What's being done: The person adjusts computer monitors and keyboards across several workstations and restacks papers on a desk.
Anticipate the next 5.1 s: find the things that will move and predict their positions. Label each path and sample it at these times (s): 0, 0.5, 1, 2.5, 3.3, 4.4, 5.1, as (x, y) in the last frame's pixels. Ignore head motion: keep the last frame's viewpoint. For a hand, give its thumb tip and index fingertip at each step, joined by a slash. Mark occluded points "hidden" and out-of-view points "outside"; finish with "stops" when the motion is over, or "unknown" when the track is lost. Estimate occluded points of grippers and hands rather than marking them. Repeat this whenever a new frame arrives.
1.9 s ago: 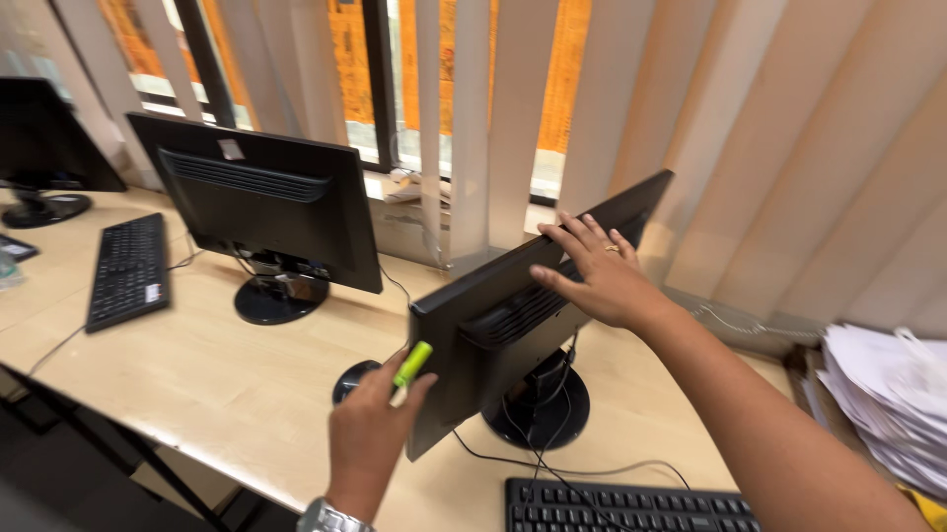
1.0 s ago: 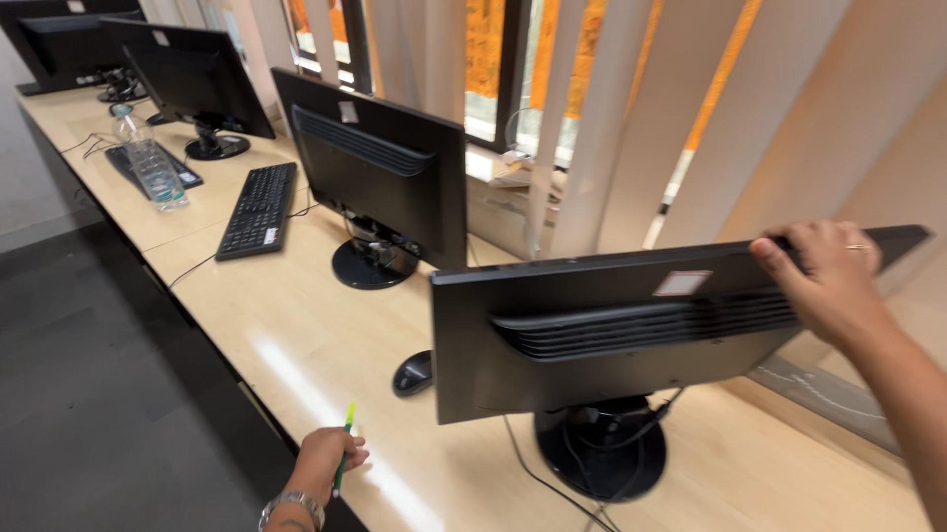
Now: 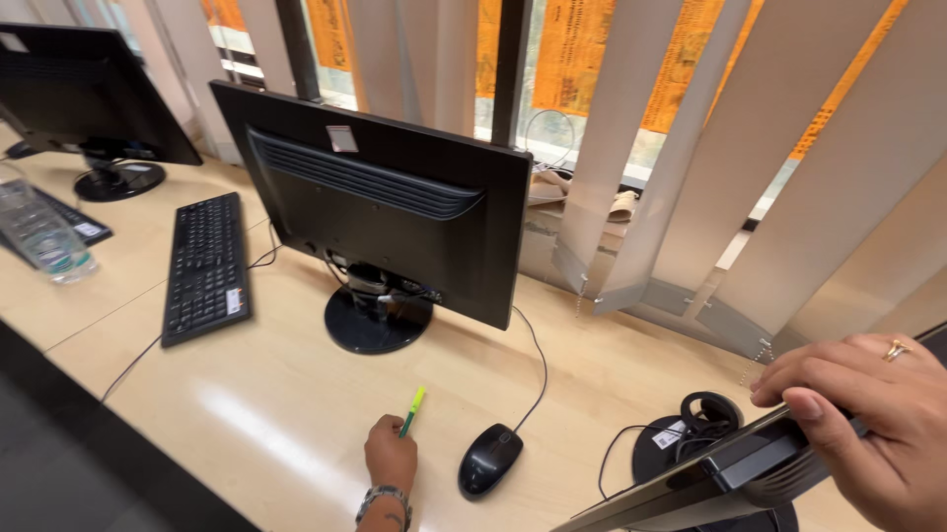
black HP monitor: (747, 473) (788, 452) (929, 456) outside outside outside (852, 486)
green pen with yellow cap: (408, 420) (467, 431) stops
left hand: (402, 436)/(401, 425) (415, 369)/(414, 360) (938, 504)/(881, 418) (706, 292)/(726, 240) outside/(923, 336) (938, 415)/(909, 394) (889, 345)/(887, 331)
right hand: (789, 386)/(773, 397) (793, 383)/(764, 378) outside outside outside outside outside

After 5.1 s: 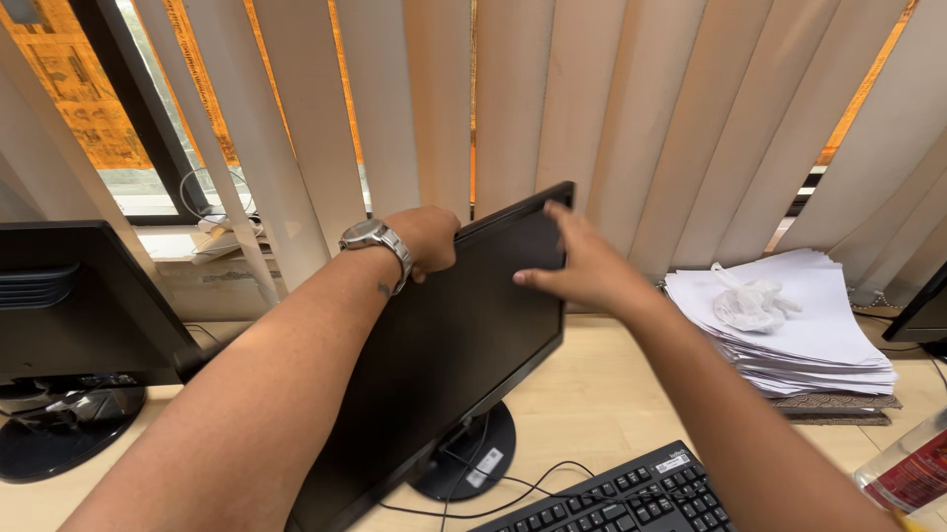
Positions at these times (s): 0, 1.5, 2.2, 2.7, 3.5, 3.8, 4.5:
black HP monitor: (436, 355) (410, 328) (517, 287) (544, 267) (544, 270) (541, 266) (553, 260)
left hand: (425, 261)/(438, 252) (260, 382)/(239, 405) (356, 300)/(344, 322) (391, 255)/(370, 269) (419, 318)/(366, 307) (418, 311)/(373, 305) (426, 354)/(388, 330)
right hand: (520, 282)/(550, 207) (580, 243)/(578, 251) (680, 250)/(668, 249) (699, 252)/(691, 255) (696, 244)/(687, 245) (692, 240)/(680, 241) (687, 246)/(668, 247)

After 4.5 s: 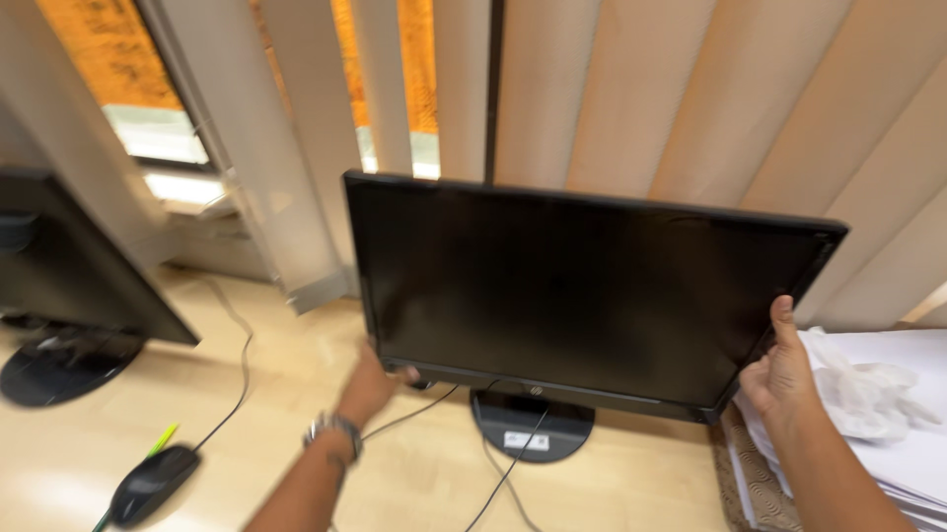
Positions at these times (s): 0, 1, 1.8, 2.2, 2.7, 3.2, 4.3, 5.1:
black HP monitor: (570, 299) (579, 319) stops
left hand: (417, 370)/(383, 331) outside outside outside outside outside outside (367, 528)/outside
right hand: (780, 300)/(752, 293) outside outside outside outside outside outside outside

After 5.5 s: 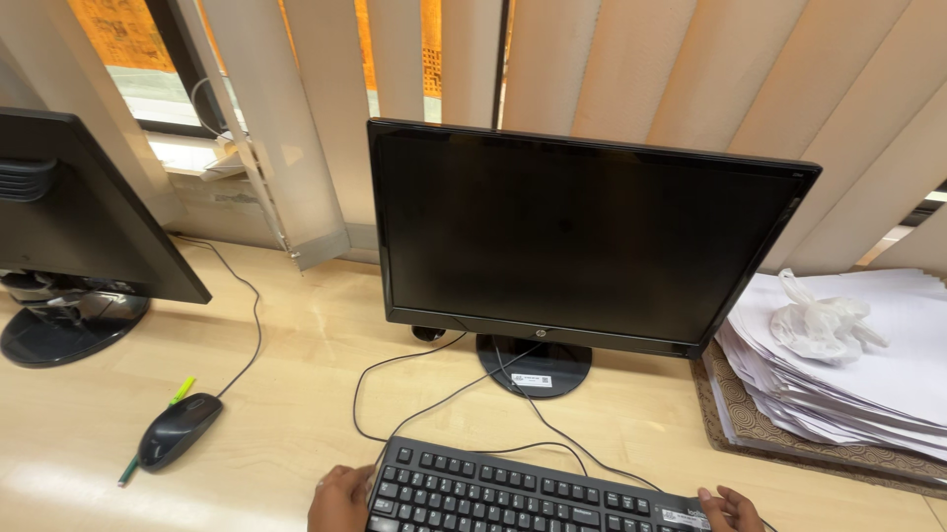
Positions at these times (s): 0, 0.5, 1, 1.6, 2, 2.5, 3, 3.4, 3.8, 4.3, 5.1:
black keyboard: (533, 498) (542, 512) outside outside outside (514, 489) (516, 479) (533, 506) outside stops
left hand: (363, 481)/(369, 466) (366, 515)/(376, 499) (366, 485)/(371, 494) (387, 480)/(362, 462) (402, 472)/(370, 448) (357, 462)/(369, 435) (361, 471)/(362, 436) (373, 465)/(348, 447) outside/(337, 495) outside/(338, 489) outside/(333, 491)
right hand: (697, 483)/(721, 483) (689, 496)/(721, 504) (699, 503)/(719, 514) (686, 518)/(715, 510) (651, 510)/(696, 483) (529, 451)/(528, 435) (544, 435)/(542, 423) (697, 492)/(720, 486) outside outside outside

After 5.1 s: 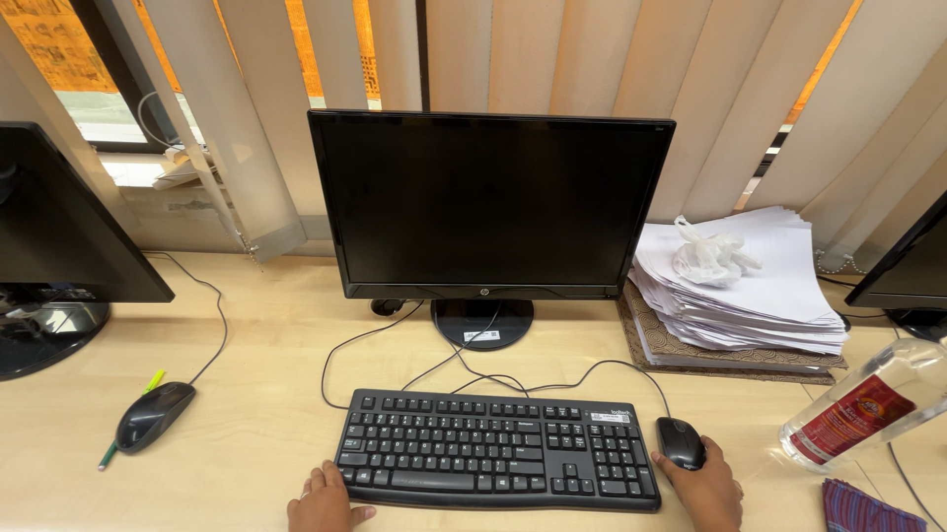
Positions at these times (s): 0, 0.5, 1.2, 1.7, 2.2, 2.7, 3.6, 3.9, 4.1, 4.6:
purple striped cloth: (873, 510) (873, 510) (873, 510) outside outside outside (286, 428) stops
black HP monitor: (56, 219) (56, 219) (56, 219) (56, 219) (56, 219) (56, 219) (56, 219) (56, 219) (56, 219) outside
left hand: (372, 515)/(323, 461) (372, 514)/(324, 470) (356, 460)/(334, 450) (371, 484)/(340, 471) outside outside outside outside outside outside
right hand: (654, 458)/(707, 445) (652, 478)/(688, 492) outside/(664, 527) (791, 531)/(799, 494) unknown

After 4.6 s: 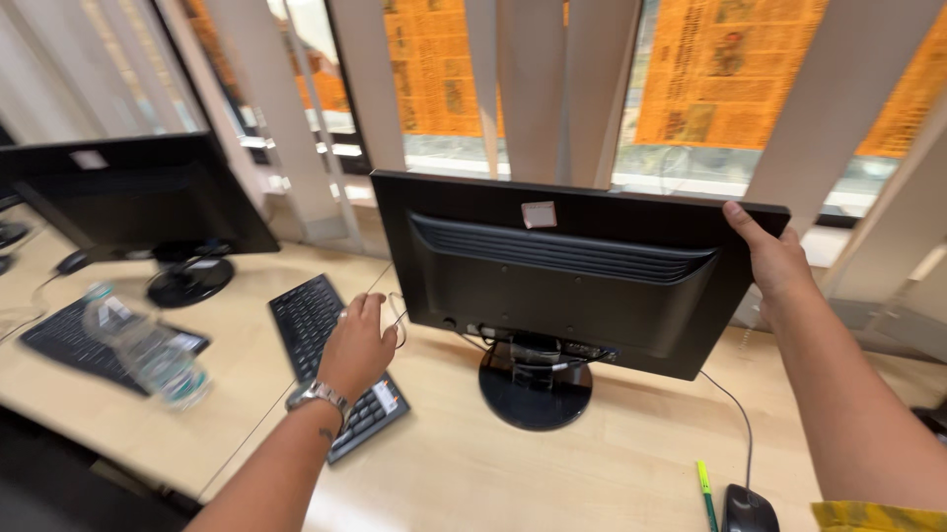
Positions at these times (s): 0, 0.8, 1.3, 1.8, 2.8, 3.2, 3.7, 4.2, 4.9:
black HP monitor: (562, 273) (533, 273) (546, 279) (553, 313) (488, 334) (443, 306) (427, 282) (426, 266) (446, 257)
left hand: (396, 329)/(383, 297) (511, 202)/(463, 180) (546, 197)/(480, 188) (527, 220)/(488, 215) (507, 262)/(494, 220) (446, 243)/(466, 208) (421, 221)/(453, 195) (433, 215)/(465, 193) (412, 228)/(400, 194)
right hand: (729, 207)/(749, 210) (734, 228)/(740, 237) (709, 297)/(728, 295) (638, 368)/(656, 355) (546, 350)/(531, 324) (546, 285)/(553, 259) (594, 232)/(617, 178) (574, 252)/(597, 199) (580, 255)/(605, 225)

